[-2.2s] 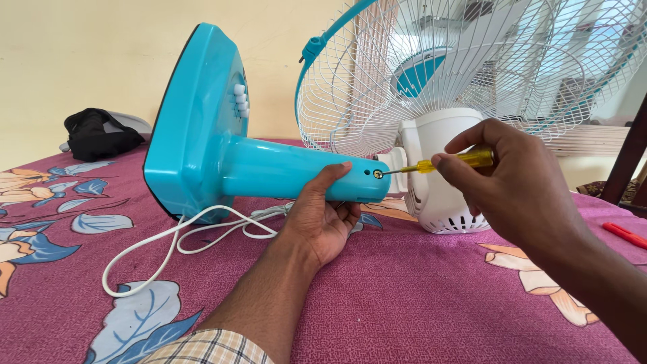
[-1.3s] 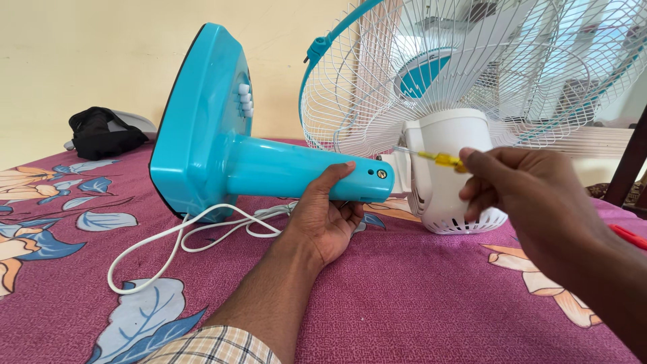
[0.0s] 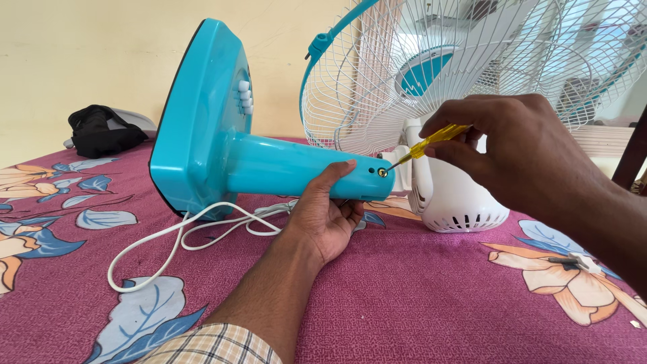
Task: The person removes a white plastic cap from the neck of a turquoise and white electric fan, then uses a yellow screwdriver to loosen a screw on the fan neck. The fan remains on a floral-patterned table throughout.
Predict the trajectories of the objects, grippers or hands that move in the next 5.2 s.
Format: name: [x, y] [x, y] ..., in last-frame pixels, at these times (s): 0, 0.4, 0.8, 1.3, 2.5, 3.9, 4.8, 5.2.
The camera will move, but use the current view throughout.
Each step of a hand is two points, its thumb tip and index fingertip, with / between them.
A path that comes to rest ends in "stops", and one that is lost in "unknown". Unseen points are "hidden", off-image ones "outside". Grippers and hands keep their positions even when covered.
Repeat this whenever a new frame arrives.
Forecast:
yellow screwdriver: [431, 142] [427, 145] [468, 121] [442, 172] [439, 141] [431, 131] [442, 113] [450, 142]
right hand: [431, 152]/[431, 137] [430, 153]/[423, 141] [482, 134]/[478, 125] [453, 169]/[452, 188] [443, 146]/[442, 137] [433, 124]/[425, 125] [447, 118]/[436, 109] [467, 127]/[460, 144]

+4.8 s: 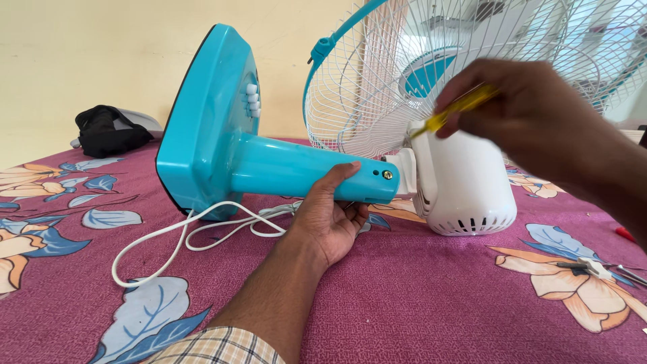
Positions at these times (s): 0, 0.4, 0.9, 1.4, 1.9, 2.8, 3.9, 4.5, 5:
yellow screwdriver: [448, 115] [455, 145] [451, 158] [447, 164] [447, 160] [452, 142] [447, 157] [459, 136] [452, 154]
right hand: [453, 120]/[442, 112] [473, 130]/[465, 147] [460, 153]/[460, 159] [454, 160]/[456, 167] [452, 160]/[477, 149] [474, 135]/[476, 134] [455, 147]/[469, 151] [472, 140]/[480, 119] [465, 145]/[475, 150]

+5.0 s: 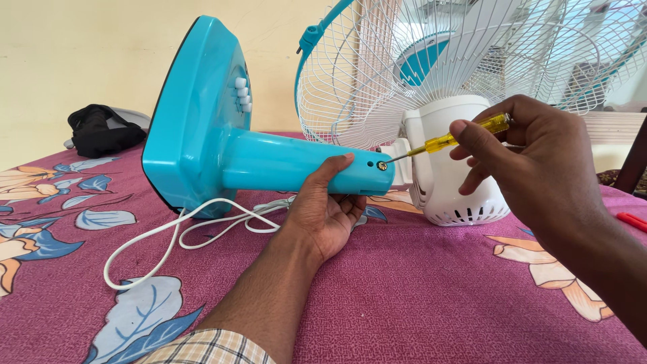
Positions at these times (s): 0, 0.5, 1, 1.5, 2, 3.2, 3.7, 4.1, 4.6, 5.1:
yellow screwdriver: [448, 141] [443, 146] [441, 143] [459, 128] [447, 143] [441, 140] [455, 144] [456, 143] [447, 142] [445, 146]
right hand: [461, 130]/[471, 135] [453, 135]/[463, 140] [451, 144]/[453, 121] [477, 118]/[479, 123] [458, 131]/[464, 137] [451, 138]/[445, 133] [467, 123]/[471, 136] [467, 124]/[475, 133] [457, 136]/[468, 135] [456, 137]/[459, 145]

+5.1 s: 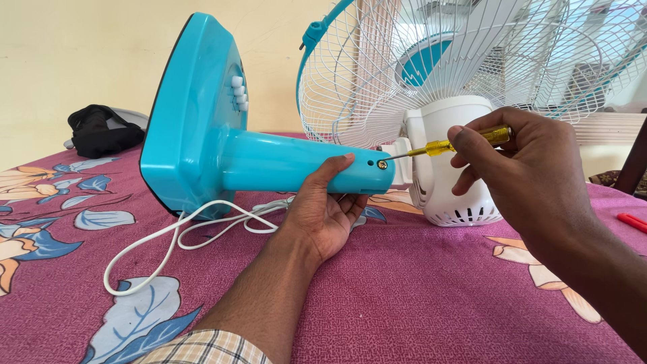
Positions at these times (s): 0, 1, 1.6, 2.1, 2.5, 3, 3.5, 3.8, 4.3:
right hand: [457, 138]/[460, 146] [454, 152]/[444, 145] [459, 135]/[458, 146] [453, 141]/[455, 148] [452, 144]/[466, 122] [458, 148]/[456, 129] [456, 137]/[466, 138] [451, 139]/[463, 145] [453, 134]/[463, 144]

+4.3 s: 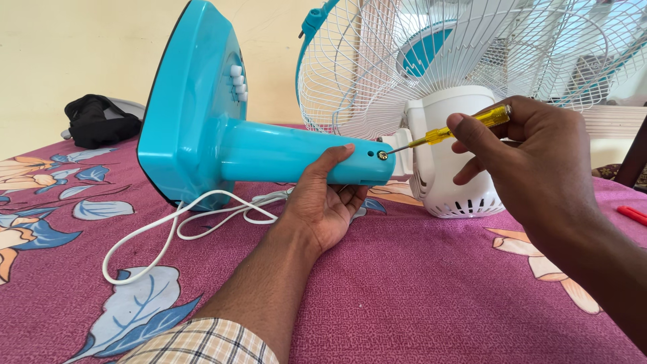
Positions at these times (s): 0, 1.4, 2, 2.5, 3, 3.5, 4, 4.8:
yellow screwdriver: [446, 132] [443, 135] [441, 137] [457, 115] [448, 129] [449, 140] [453, 131] [448, 136]
right hand: [456, 125]/[466, 136] [452, 135]/[448, 129] [446, 127]/[448, 129] [481, 137]/[461, 143] [472, 113]/[452, 114] [460, 127]/[458, 133] [467, 115]/[469, 124] [460, 120]/[462, 131]

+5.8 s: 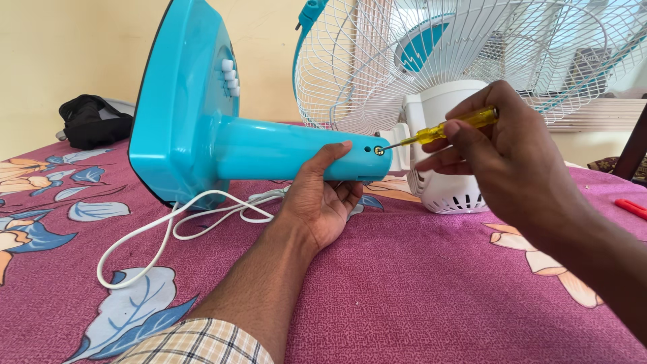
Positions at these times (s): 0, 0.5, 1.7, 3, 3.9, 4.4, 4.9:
yellow screwdriver: [439, 131] [449, 122] [445, 132] [431, 110] [452, 137] [446, 135] [436, 118]
right hand: [454, 121]/[453, 120] [474, 113]/[469, 117] [458, 115]/[458, 121] [445, 102]/[435, 99] [476, 118]/[462, 134] [461, 117]/[451, 129] [462, 117]/[439, 111]

